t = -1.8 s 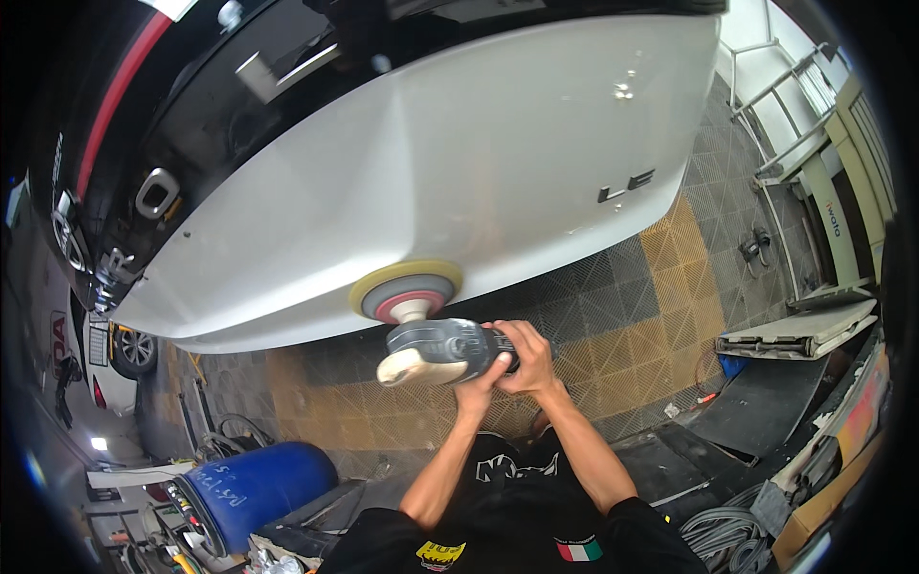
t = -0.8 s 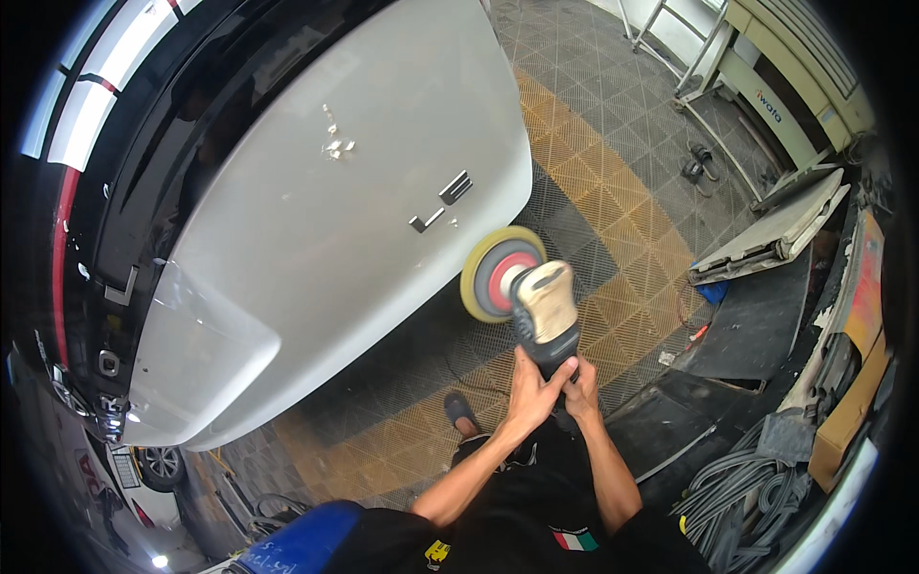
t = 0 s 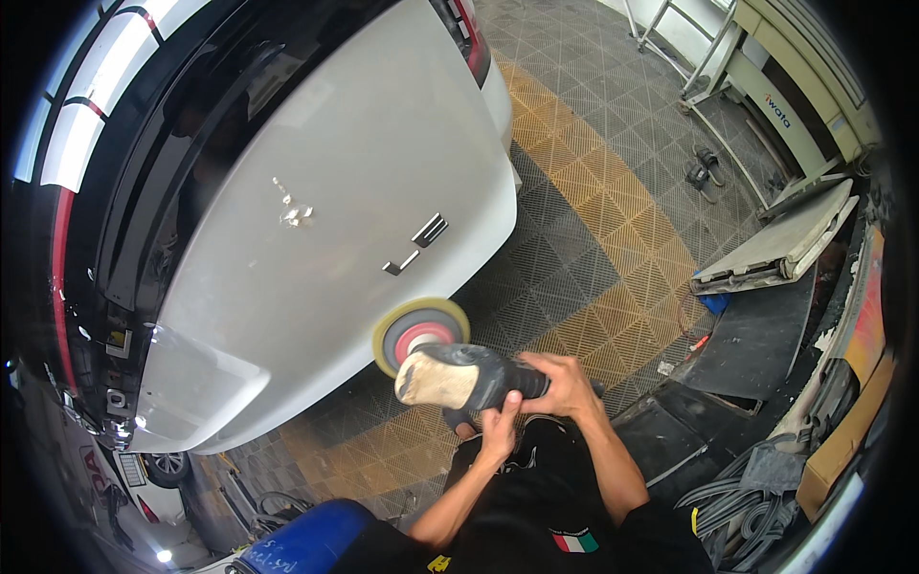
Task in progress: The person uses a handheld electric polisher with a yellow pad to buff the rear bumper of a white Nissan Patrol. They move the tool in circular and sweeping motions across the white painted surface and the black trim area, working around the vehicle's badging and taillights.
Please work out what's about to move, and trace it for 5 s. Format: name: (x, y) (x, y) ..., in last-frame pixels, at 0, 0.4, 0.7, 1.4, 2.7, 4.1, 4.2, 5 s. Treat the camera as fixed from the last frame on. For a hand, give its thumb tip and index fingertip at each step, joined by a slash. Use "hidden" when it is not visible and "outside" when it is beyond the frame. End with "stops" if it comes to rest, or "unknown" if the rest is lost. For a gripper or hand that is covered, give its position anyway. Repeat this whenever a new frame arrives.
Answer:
electric polisher with yellow pad: (448, 367) (533, 290) (506, 308) (409, 394) (563, 268) (548, 277) (527, 279) (492, 276)
left hand: (512, 392)/(510, 374) (585, 348)/(554, 331) (556, 361)/(518, 347) (469, 397)/(469, 377) (627, 250)/(614, 238) (615, 240)/(605, 242) (603, 251)/(586, 257) (570, 289)/(510, 295)
right hand: (517, 404)/(522, 355) (569, 364)/(577, 331) (536, 377)/(540, 347) (473, 409)/(466, 361) (638, 257)/(615, 209) (619, 272)/(590, 230) (593, 284)/(570, 244) (533, 334)/(519, 297)

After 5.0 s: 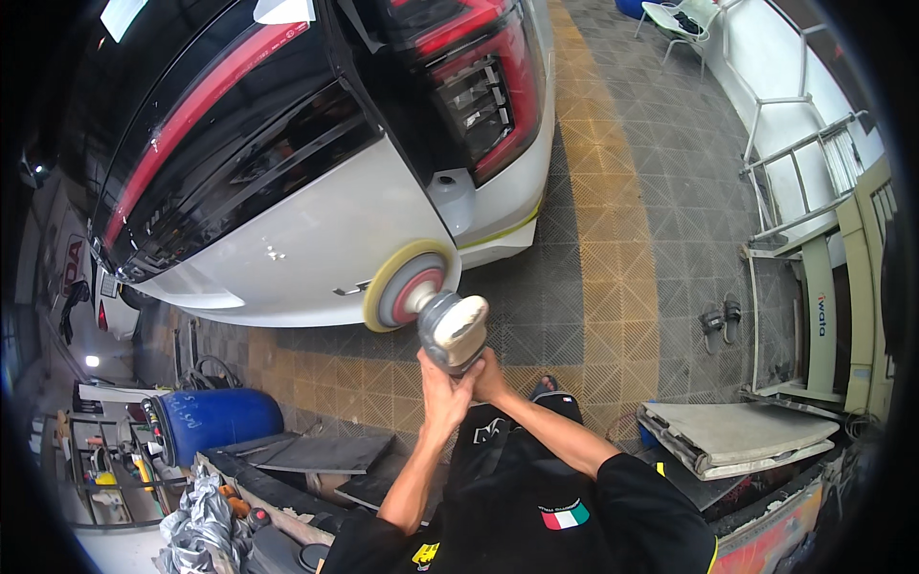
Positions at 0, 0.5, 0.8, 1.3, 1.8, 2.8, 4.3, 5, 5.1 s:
electric polisher with yellow pad: (438, 316) (432, 332) (432, 299) (495, 322) (507, 293) (494, 311) (450, 318) (424, 327) (413, 329)
left hand: (482, 363)/(439, 338) (493, 372)/(452, 348) (496, 350)/(466, 320) (554, 360)/(554, 336) (576, 335)/(588, 298) (554, 364)/(571, 326) (507, 358)/(504, 333) (478, 359)/(477, 335) (464, 357)/(466, 337)
right hand: (444, 374)/(455, 340) (463, 377)/(473, 342) (459, 350)/(475, 310) (544, 367)/(553, 318) (570, 341)/(574, 275) (559, 375)/(566, 314) (511, 375)/(515, 325) (484, 376)/(486, 323) (475, 373)/(474, 322)

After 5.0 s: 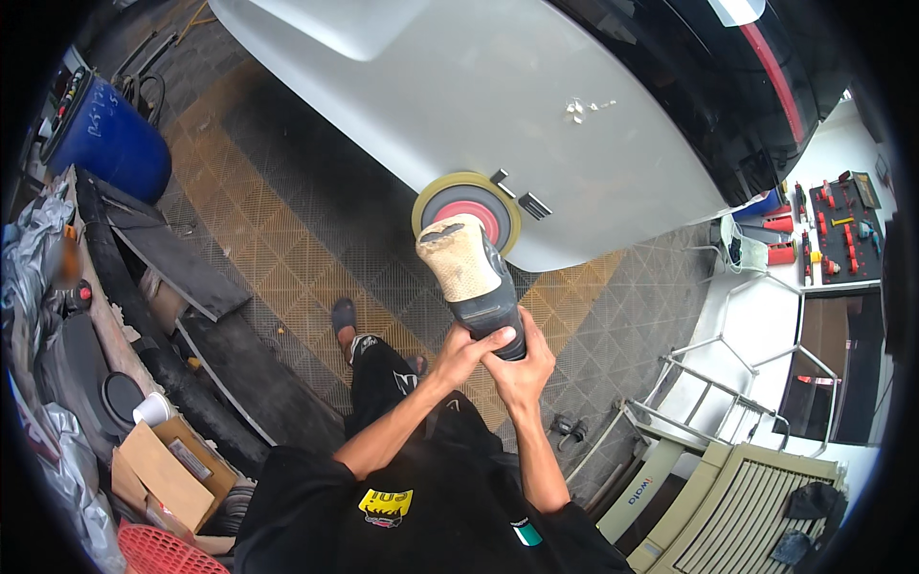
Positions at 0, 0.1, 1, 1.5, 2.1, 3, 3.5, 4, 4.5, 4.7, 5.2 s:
electric polisher with yellow pad: (470, 260) (460, 253) (474, 269) (446, 264) (424, 258) (403, 221) (407, 215) (409, 216) (387, 200) (365, 215) (556, 286)
left hand: (508, 332)/(508, 308) (501, 321)/(501, 303) (521, 326)/(519, 307) (506, 320)/(501, 305) (469, 342)/(464, 310) (405, 292)/(398, 240) (413, 290)/(400, 233) (411, 289)/(404, 232) (407, 280)/(396, 232) (401, 298)/(396, 255) (563, 381)/(586, 308)
right hand: (483, 344)/(522, 306) (478, 336)/(514, 297) (499, 345)/(537, 303) (487, 345)/(514, 303) (441, 358)/(480, 306) (363, 267)/(408, 244) (370, 263)/(414, 245) (374, 262)/(414, 247) (370, 264)/(411, 238) (386, 296)/(428, 252) (543, 335)/(599, 315)

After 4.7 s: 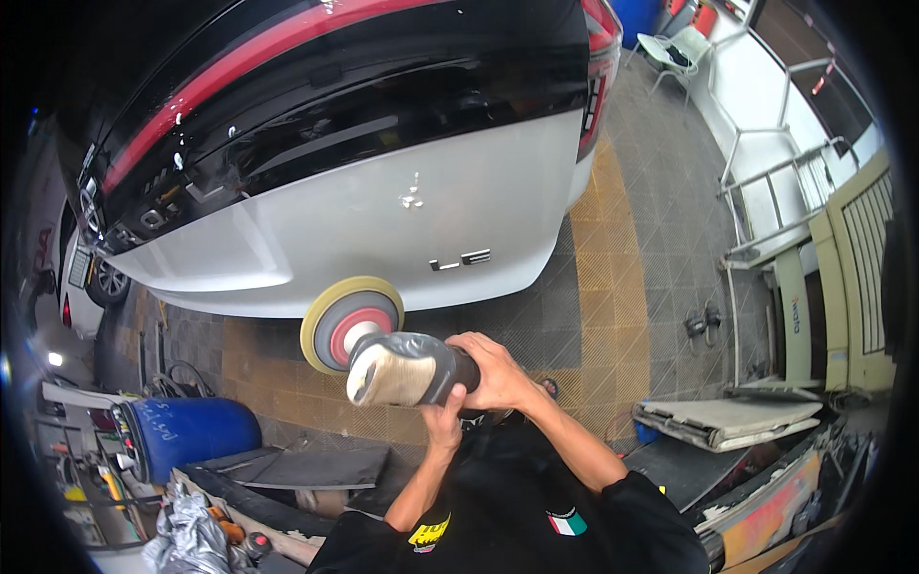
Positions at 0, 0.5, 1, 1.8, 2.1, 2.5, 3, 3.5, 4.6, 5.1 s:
electric polisher with yellow pad: (391, 357) (549, 281) (534, 256) (478, 350) (476, 317) (491, 315) (473, 322) (351, 339) (535, 334) (441, 353)
left hand: (460, 386)/(437, 358) (614, 344)/(584, 274) (591, 327)/(573, 264) (544, 380)/(520, 343) (542, 337)/(528, 315) (556, 334)/(541, 313) (540, 337)/(526, 320) (401, 363)/(394, 346) (591, 366)/(577, 344) (491, 388)/(471, 365)
right hand: (452, 392)/(449, 343) (572, 324)/(596, 272) (573, 302)/(579, 250) (534, 383)/(513, 335) (531, 353)/(514, 303) (546, 351)/(531, 305) (531, 362)/(519, 313) (400, 387)/(393, 335) (571, 382)/(579, 328) (470, 399)/(480, 349)

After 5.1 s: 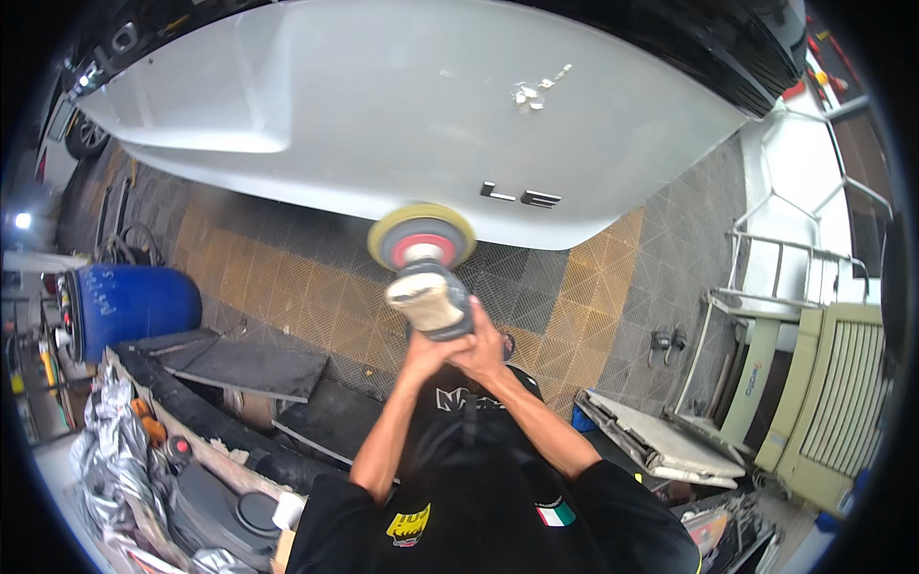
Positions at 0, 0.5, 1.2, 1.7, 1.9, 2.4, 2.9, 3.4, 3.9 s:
electric polisher with yellow pad: (428, 283) (372, 273) (467, 288) (462, 272) (381, 256) (238, 224) (322, 257) (462, 283) (387, 253)
left hand: (471, 340)/(455, 306) (419, 328)/(415, 298) (507, 345)/(498, 327) (485, 336)/(465, 295) (401, 318)/(403, 284) (259, 255)/(275, 238) (344, 295)/(363, 270) (502, 333)/(508, 308) (424, 312)/(423, 280)
right hand: (442, 342)/(474, 294) (401, 331)/(422, 283) (480, 337)/(500, 309) (452, 321)/(482, 298) (383, 315)/(418, 281) (258, 274)/(284, 227) (342, 310)/(372, 258) (492, 335)/(515, 290) (409, 311)/(431, 272)

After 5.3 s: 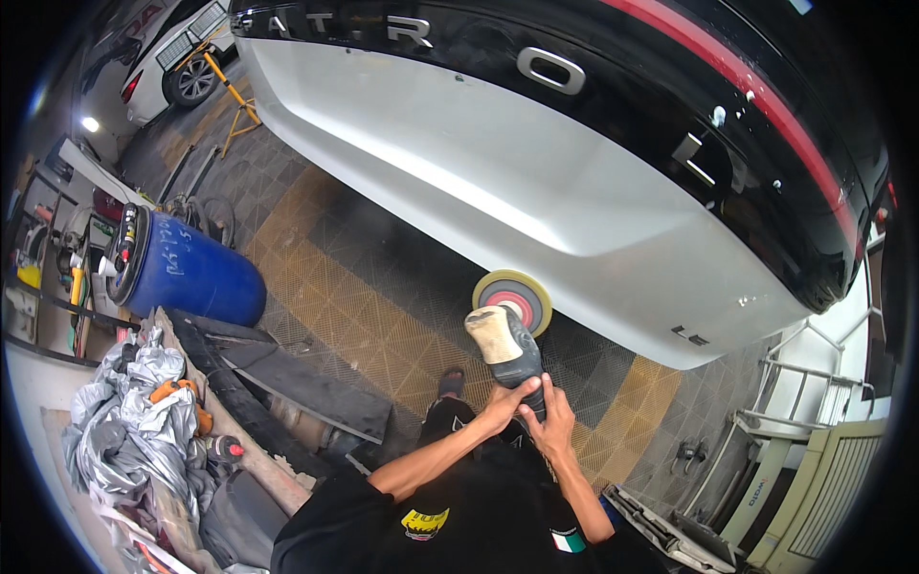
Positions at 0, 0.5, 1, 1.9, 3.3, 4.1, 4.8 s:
electric polisher with yellow pad: (507, 334) (391, 260) (486, 301) (503, 301) (547, 337) (543, 323) (622, 313)
left hand: (534, 381)/(532, 369) (409, 279)/(431, 283) (516, 332)/(527, 324) (532, 348)/(550, 313) (543, 360)/(543, 324) (545, 366)/(532, 321) (617, 381)/(600, 327)
right hand: (516, 409)/(542, 374) (422, 323)/(434, 283) (516, 367)/(531, 328) (537, 364)/(550, 331) (499, 355)/(510, 343) (504, 344)/(513, 333) (559, 353)/(568, 336)

